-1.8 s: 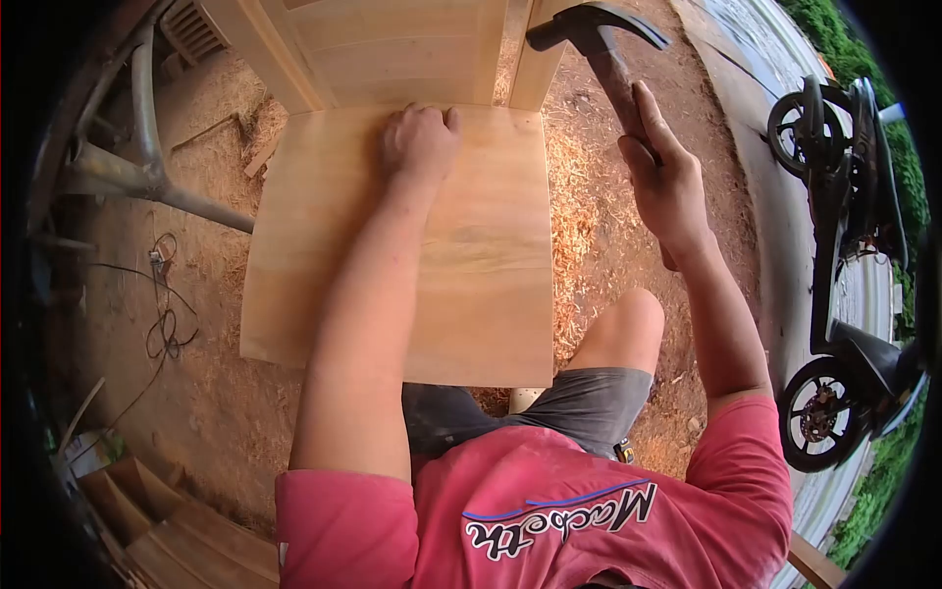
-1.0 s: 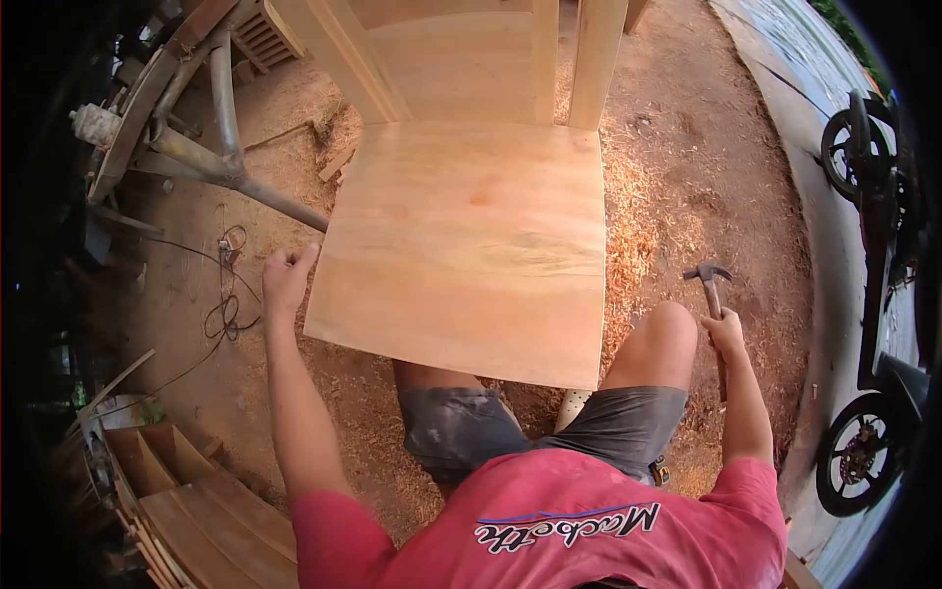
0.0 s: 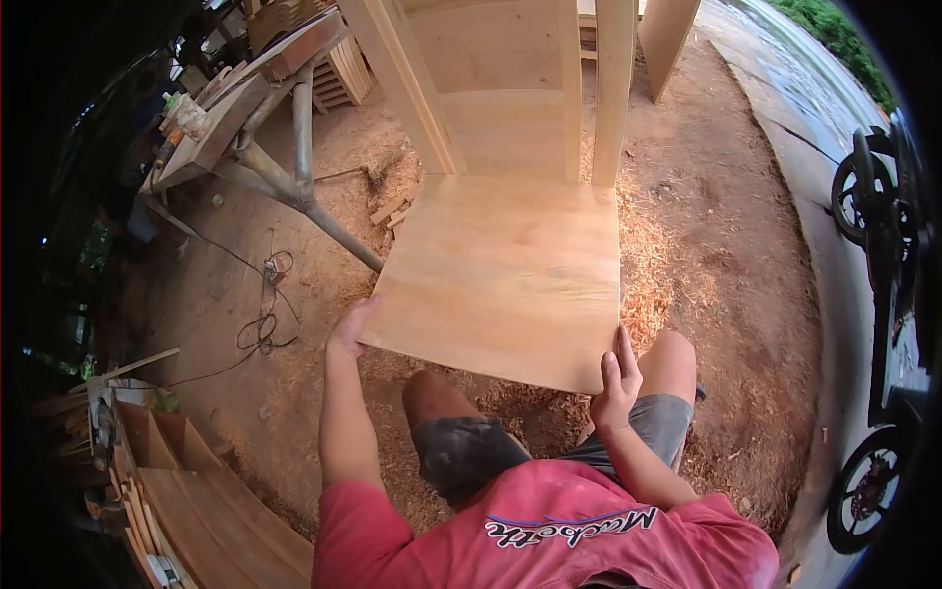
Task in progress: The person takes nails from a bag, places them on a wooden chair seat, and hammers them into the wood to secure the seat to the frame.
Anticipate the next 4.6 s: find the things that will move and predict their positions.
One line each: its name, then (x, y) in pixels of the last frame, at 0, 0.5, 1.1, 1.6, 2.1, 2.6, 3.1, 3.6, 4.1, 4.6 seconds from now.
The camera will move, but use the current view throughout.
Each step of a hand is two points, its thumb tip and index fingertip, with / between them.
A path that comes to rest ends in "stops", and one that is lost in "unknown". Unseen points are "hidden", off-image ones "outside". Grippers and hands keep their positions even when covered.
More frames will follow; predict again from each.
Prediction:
light wooden chair: (508, 236) (540, 215) (549, 220) (542, 229) (542, 229) (542, 229) (542, 229) (542, 229) (542, 229) (532, 224)
left hand: (380, 296)/(393, 298) (452, 315)/(463, 315) (467, 339)/(479, 345) (488, 293)/(501, 293) (613, 263)/(618, 261) (445, 303)/(434, 287) outside outside outside outside
right hand: (611, 350)/(623, 324) (692, 261)/(684, 244) (707, 281)/(696, 272) (704, 394)/(697, 400) (673, 439)/(684, 440) (745, 318)/(737, 321) (605, 162)/(609, 172) (615, 176)/(622, 184) (603, 161)/(608, 164) (602, 167)/(622, 159)

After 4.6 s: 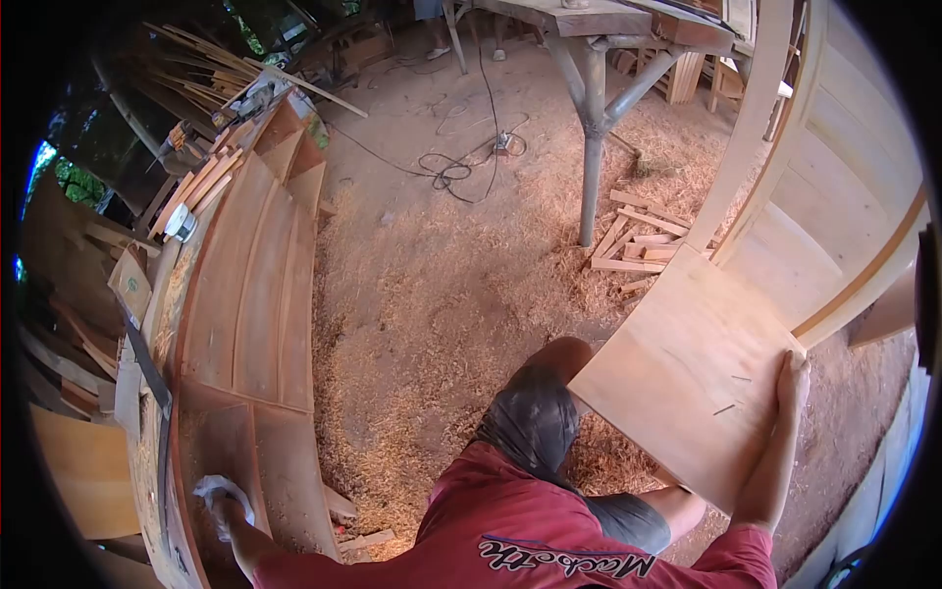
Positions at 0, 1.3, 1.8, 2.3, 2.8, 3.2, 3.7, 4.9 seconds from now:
claw hammer with wooden handle: (620, 570) (620, 570) (620, 570) (620, 570) (620, 570) (620, 570) (616, 575) (741, 574)
handful of metal nails: hidden hidden (683, 367) (743, 381) (732, 382) stops
left hand: (223, 486)/(218, 489) (217, 494)/(215, 491) (681, 374)/(680, 365) (741, 386)/(739, 378) (739, 364)/(740, 369) (734, 353)/(735, 350) (730, 347)/(726, 352) (789, 482)/(771, 464)
right hand: (791, 351)/(805, 361) (785, 356)/(801, 361) (788, 359)/(798, 369) (793, 364)/(799, 373) (804, 369)/(800, 366) (634, 574)/(625, 582) (576, 560)/(579, 578) (681, 568)/(687, 569)

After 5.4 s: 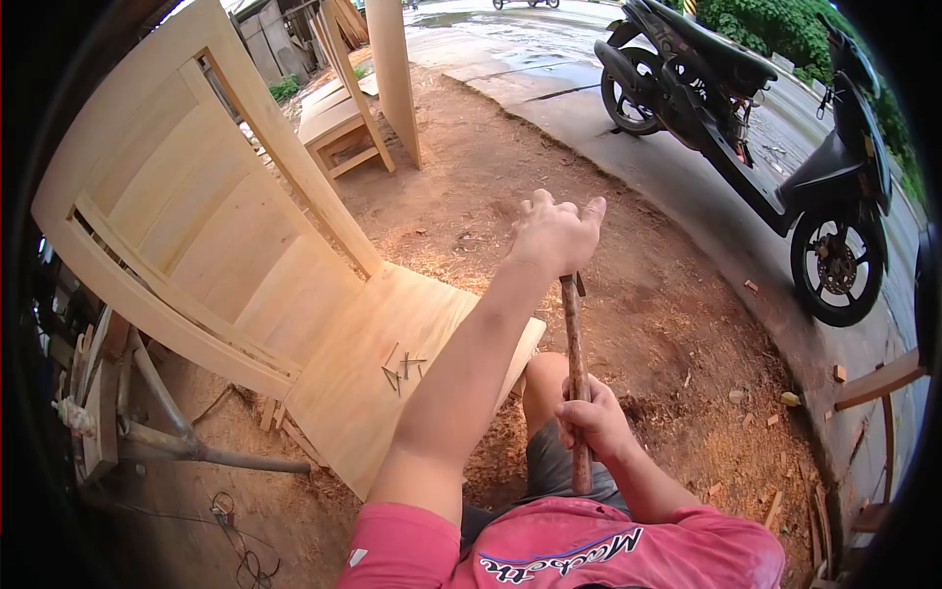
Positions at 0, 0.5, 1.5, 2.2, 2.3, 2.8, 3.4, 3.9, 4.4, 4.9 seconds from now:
claw hammer with wooden handle: (574, 353) (581, 348) (438, 350) (468, 334) (464, 334) stops
single metal nail: hidden hidden (271, 471) (286, 417) (284, 405) stops
left hand: (593, 200)/(563, 217) (588, 217)/(566, 238) (276, 471)/(272, 469) (281, 422)/(283, 419) (278, 408)/(280, 404) stops
right hand: (557, 410)/(566, 396) (565, 396)/(573, 386) (436, 384)/(441, 374) (455, 364)/(461, 355) stops

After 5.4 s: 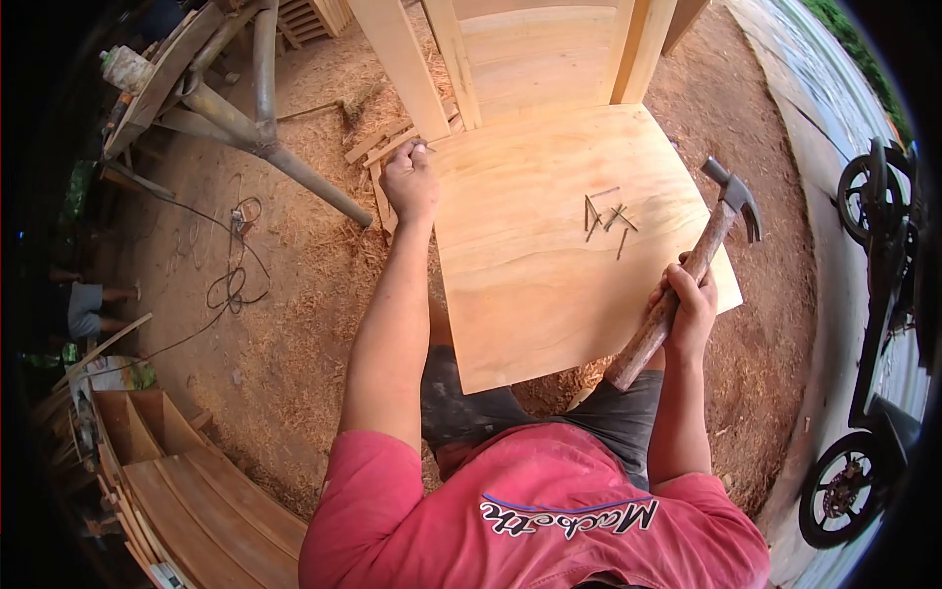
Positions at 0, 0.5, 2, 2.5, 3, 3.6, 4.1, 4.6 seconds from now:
claw hammer with wooden handle: (702, 253) (702, 255) (636, 165) (490, 142) (482, 159) (488, 152) (692, 251) (702, 293)
left hand: (419, 146)/(419, 144) (422, 145)/(427, 143) (424, 143)/(426, 141) (431, 141)/(432, 138) (431, 144)/(433, 141) (428, 149)/(433, 145) (453, 178)/(426, 144) (460, 262)/(469, 266)
right hand: (677, 265)/(678, 261) (678, 266)/(678, 260) (629, 259)/(623, 215) (514, 213)/(521, 158) (507, 206)/(520, 198) (508, 201)/(525, 202) (675, 321)/(681, 292) (690, 344)/(686, 322)

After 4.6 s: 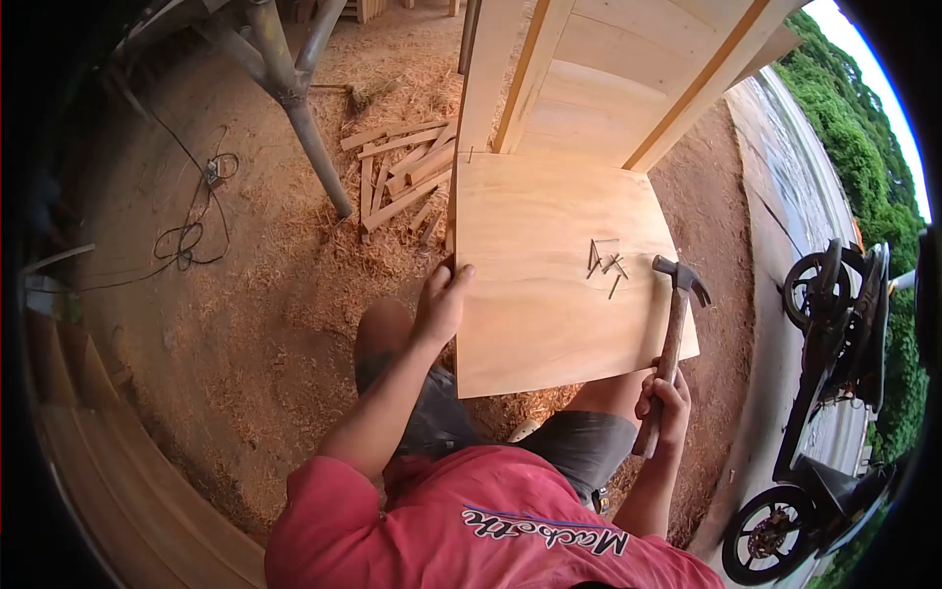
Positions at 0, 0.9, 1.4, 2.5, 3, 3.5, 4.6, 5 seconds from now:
left hand: (468, 271)/(472, 277) (477, 357)/(476, 348) (475, 370)/(470, 339) (486, 169)/(469, 133) (478, 164)/(470, 133) (483, 159)/(475, 147) (473, 168)/(472, 158) (454, 184)/(485, 188)
right hand: (661, 378)/(656, 361) (595, 407)/(582, 406) (498, 426)/(501, 416) (472, 400)/(471, 363) (474, 384)/(485, 351) (483, 399)/(492, 364) (512, 365)/(511, 352) (508, 367)/(512, 356)

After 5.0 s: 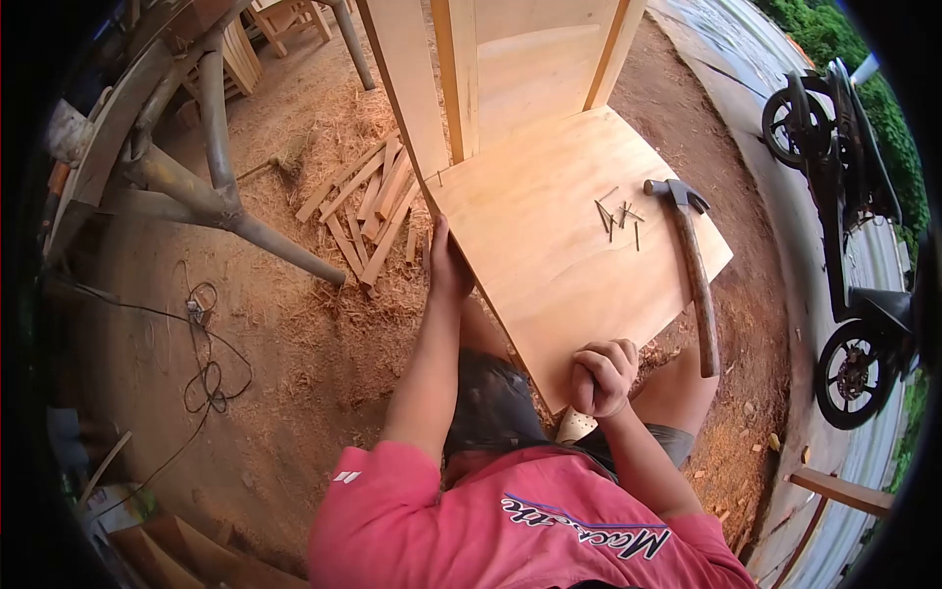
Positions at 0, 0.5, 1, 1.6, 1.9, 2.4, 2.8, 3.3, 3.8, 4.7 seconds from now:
left hand: (438, 216)/(465, 200) (434, 197)/(470, 179) (433, 198)/(467, 180) (372, 158)/(427, 148) (368, 176)/(413, 161) (419, 176)/(425, 158) (447, 182)/(426, 156) (446, 182)/(432, 160) (445, 180)/(427, 157) (579, 391)/(546, 360)
right hand: (581, 366)/(581, 356) (613, 403)/(623, 386) (624, 343)/(591, 330) (622, 340)/(593, 324) (618, 338)/(606, 330) (621, 349)/(601, 335) (609, 342)/(611, 338) (618, 348)/(601, 338) (624, 345)/(602, 330) (603, 359)/(582, 355)

